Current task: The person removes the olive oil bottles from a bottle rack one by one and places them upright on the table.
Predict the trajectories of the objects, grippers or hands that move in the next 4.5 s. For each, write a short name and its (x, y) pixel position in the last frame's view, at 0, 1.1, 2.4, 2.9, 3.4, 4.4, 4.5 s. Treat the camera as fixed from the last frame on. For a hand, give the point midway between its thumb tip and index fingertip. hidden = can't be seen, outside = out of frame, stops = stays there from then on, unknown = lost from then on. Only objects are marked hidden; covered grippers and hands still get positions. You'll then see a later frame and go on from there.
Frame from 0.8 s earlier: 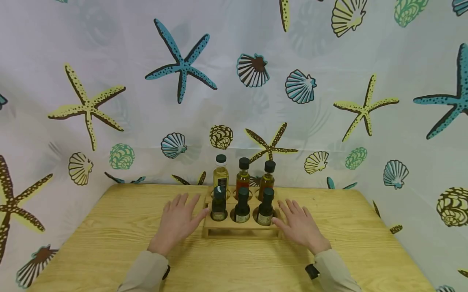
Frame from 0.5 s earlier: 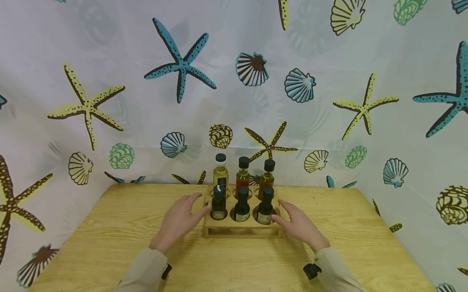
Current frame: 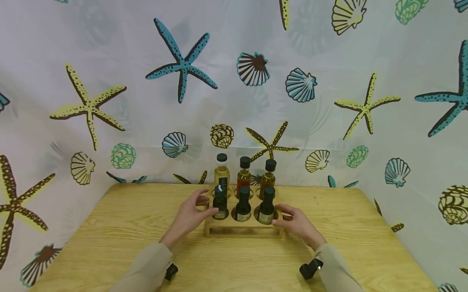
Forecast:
small green olive oil bottle with white-marked cap: (220, 204) (220, 204) (220, 203) (220, 202) (220, 200) (209, 194) (208, 194)
left hand: (204, 193) (210, 194) (211, 195) (211, 193) (210, 189) (199, 180) (198, 180)

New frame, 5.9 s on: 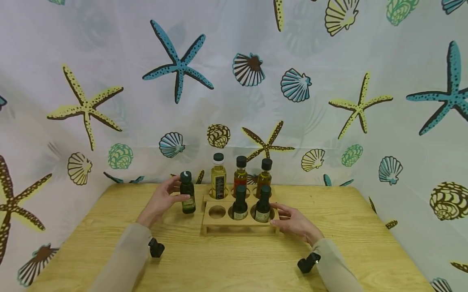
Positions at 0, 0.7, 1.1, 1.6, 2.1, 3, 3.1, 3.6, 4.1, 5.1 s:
small green olive oil bottle with white-marked cap: (187, 193) (185, 191) (184, 188) (184, 185) stops
left hand: (179, 181) (178, 179) (178, 177) (175, 174) (174, 174) (170, 172) (171, 172) (177, 174) (191, 179) (209, 185)

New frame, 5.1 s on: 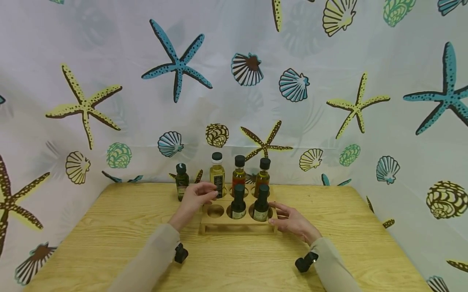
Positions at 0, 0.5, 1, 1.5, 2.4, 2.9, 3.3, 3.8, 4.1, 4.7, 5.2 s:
left hand: (207, 185) (212, 187) (219, 189) (225, 192) (229, 197) (230, 198) (230, 198) (230, 198) (228, 197) (226, 194) (227, 193)

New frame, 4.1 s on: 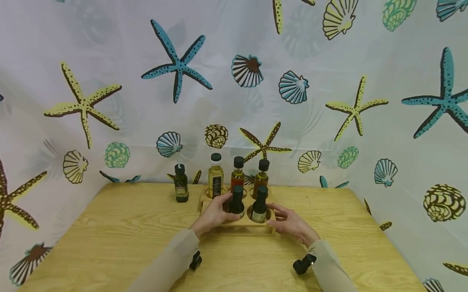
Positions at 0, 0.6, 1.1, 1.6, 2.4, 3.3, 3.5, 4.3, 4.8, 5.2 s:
dark round bottle with cream label: (237, 204) (235, 203) (235, 201) (234, 200) (230, 193) (212, 192) (207, 191) (190, 193) (175, 194) (171, 195)
left hand: (227, 198) (225, 195) (225, 194) (223, 191) (220, 183) (203, 183) (199, 183) (184, 185) (172, 185) (169, 186)

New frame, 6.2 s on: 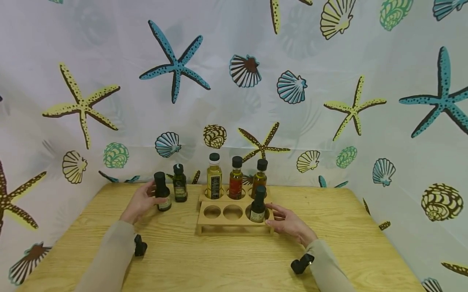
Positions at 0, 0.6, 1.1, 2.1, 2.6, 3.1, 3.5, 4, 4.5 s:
dark round bottle with cream label: (162, 193) (160, 188) (158, 187) stops
left hand: (159, 183) (157, 181) (153, 179) (154, 178) (153, 178) (153, 178) (150, 176) (154, 176) (162, 177)

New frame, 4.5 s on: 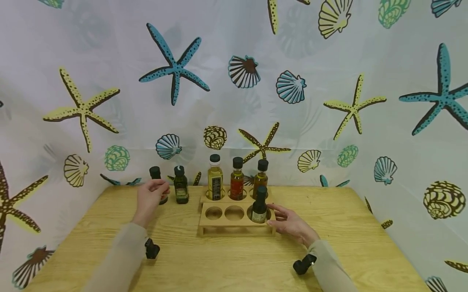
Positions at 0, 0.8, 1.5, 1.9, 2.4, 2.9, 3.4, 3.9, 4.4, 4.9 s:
left hand: (163, 178) (183, 181) (200, 186) (208, 187) (212, 188) (220, 190) (226, 193) (231, 193) (236, 194) (242, 194)

